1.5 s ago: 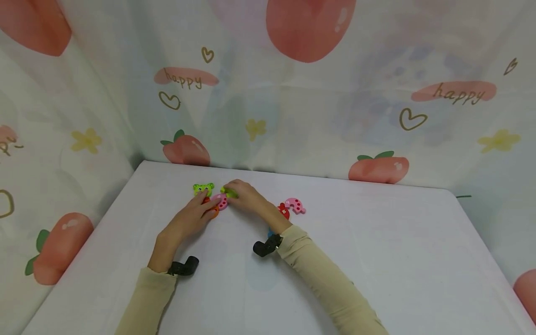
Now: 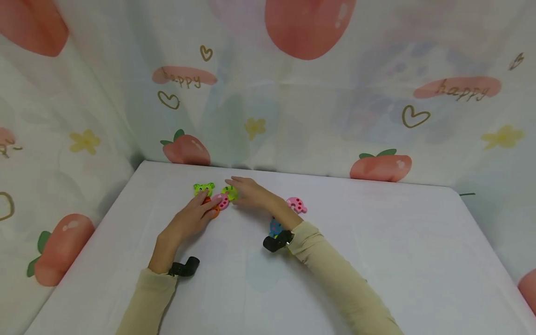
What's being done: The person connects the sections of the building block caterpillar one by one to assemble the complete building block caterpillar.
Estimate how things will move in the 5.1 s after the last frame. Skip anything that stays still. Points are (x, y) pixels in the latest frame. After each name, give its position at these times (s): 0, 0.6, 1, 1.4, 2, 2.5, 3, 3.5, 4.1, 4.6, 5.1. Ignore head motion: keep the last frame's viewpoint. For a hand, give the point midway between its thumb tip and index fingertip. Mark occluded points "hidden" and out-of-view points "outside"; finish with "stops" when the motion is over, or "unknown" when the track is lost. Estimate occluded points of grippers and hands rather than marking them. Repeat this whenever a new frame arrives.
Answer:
blue caterpillar block: (276, 227) (276, 227) (276, 227) (276, 227) (276, 227) (276, 227) (275, 229) (275, 229) (274, 234) (272, 239) (272, 238)
right hand: (241, 192) (296, 226) (312, 238) (313, 242) (305, 245) (282, 233) (282, 235) (285, 235) (289, 234) (281, 239) (280, 241)

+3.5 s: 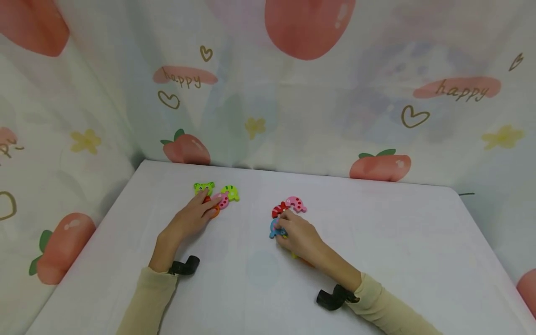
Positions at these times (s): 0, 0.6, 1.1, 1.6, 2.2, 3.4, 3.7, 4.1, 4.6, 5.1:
blue caterpillar block: (276, 229) (274, 232) (272, 238) (272, 236) (274, 238) (272, 234) (267, 228) (248, 205) (238, 197) (236, 199)
right hand: (285, 235) (289, 233) (281, 239) (280, 240) (279, 243) (278, 238) (272, 226) (253, 204) (246, 197) (245, 199)

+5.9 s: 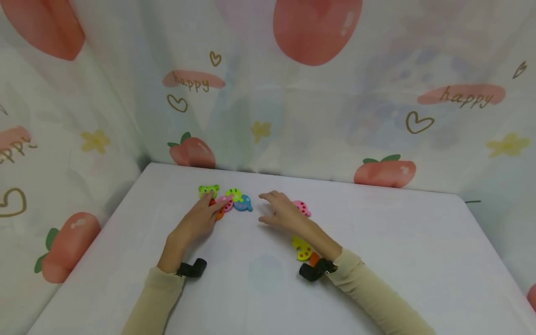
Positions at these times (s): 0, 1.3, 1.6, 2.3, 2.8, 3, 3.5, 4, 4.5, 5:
yellow spotted caterpillar block: (302, 248) (302, 248) (302, 248) (298, 248) (300, 248) (300, 248) (299, 250) (293, 248) (259, 218) (252, 206)
left hand: (232, 207) (252, 209) (252, 211) unknown
right hand: (268, 208) (317, 249) (314, 250) (310, 257) (309, 251) (308, 251) (308, 256) (300, 251) (268, 221) (260, 207)

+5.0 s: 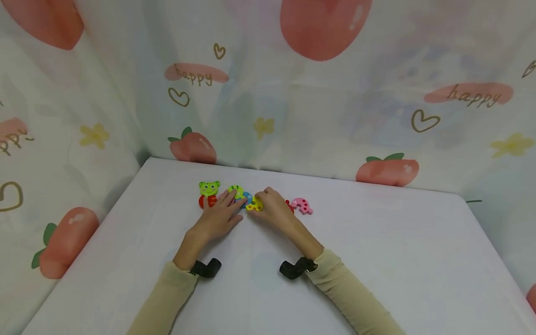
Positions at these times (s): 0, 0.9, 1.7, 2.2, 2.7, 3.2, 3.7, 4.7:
right hand: (262, 204) (261, 208) (273, 197) (301, 196) (311, 196) (304, 204) (295, 211) (294, 213)

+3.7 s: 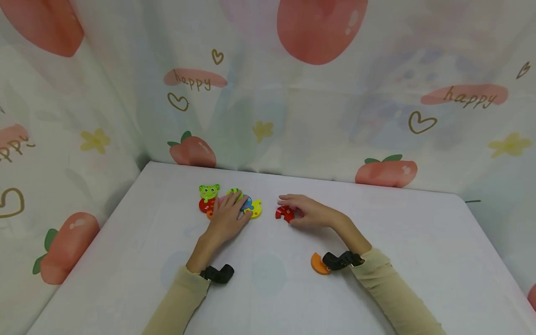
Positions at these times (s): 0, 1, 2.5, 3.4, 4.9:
red striped caterpillar block: (285, 213) (285, 214) (261, 199) stops
right hand: (294, 213) (293, 215) (269, 200) (270, 201) (313, 209)

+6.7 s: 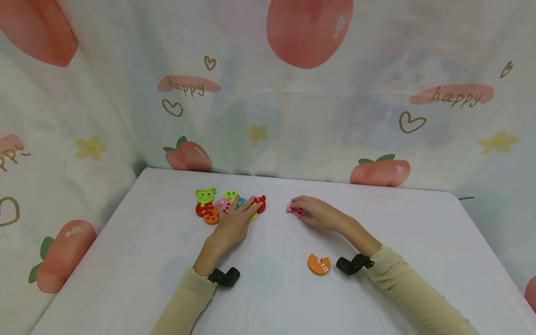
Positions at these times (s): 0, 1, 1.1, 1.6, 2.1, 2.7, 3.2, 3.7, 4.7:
pink spotted caterpillar block: (296, 210) (268, 194) stops
orange curved caterpillar block: (319, 264) (319, 264) (319, 264) (319, 264) (319, 264) (319, 264) (319, 264) (317, 264) (311, 248)
right hand: (305, 212) (274, 195) (273, 195) (272, 197) (273, 198) (274, 200) (292, 218) (318, 254) (315, 249)

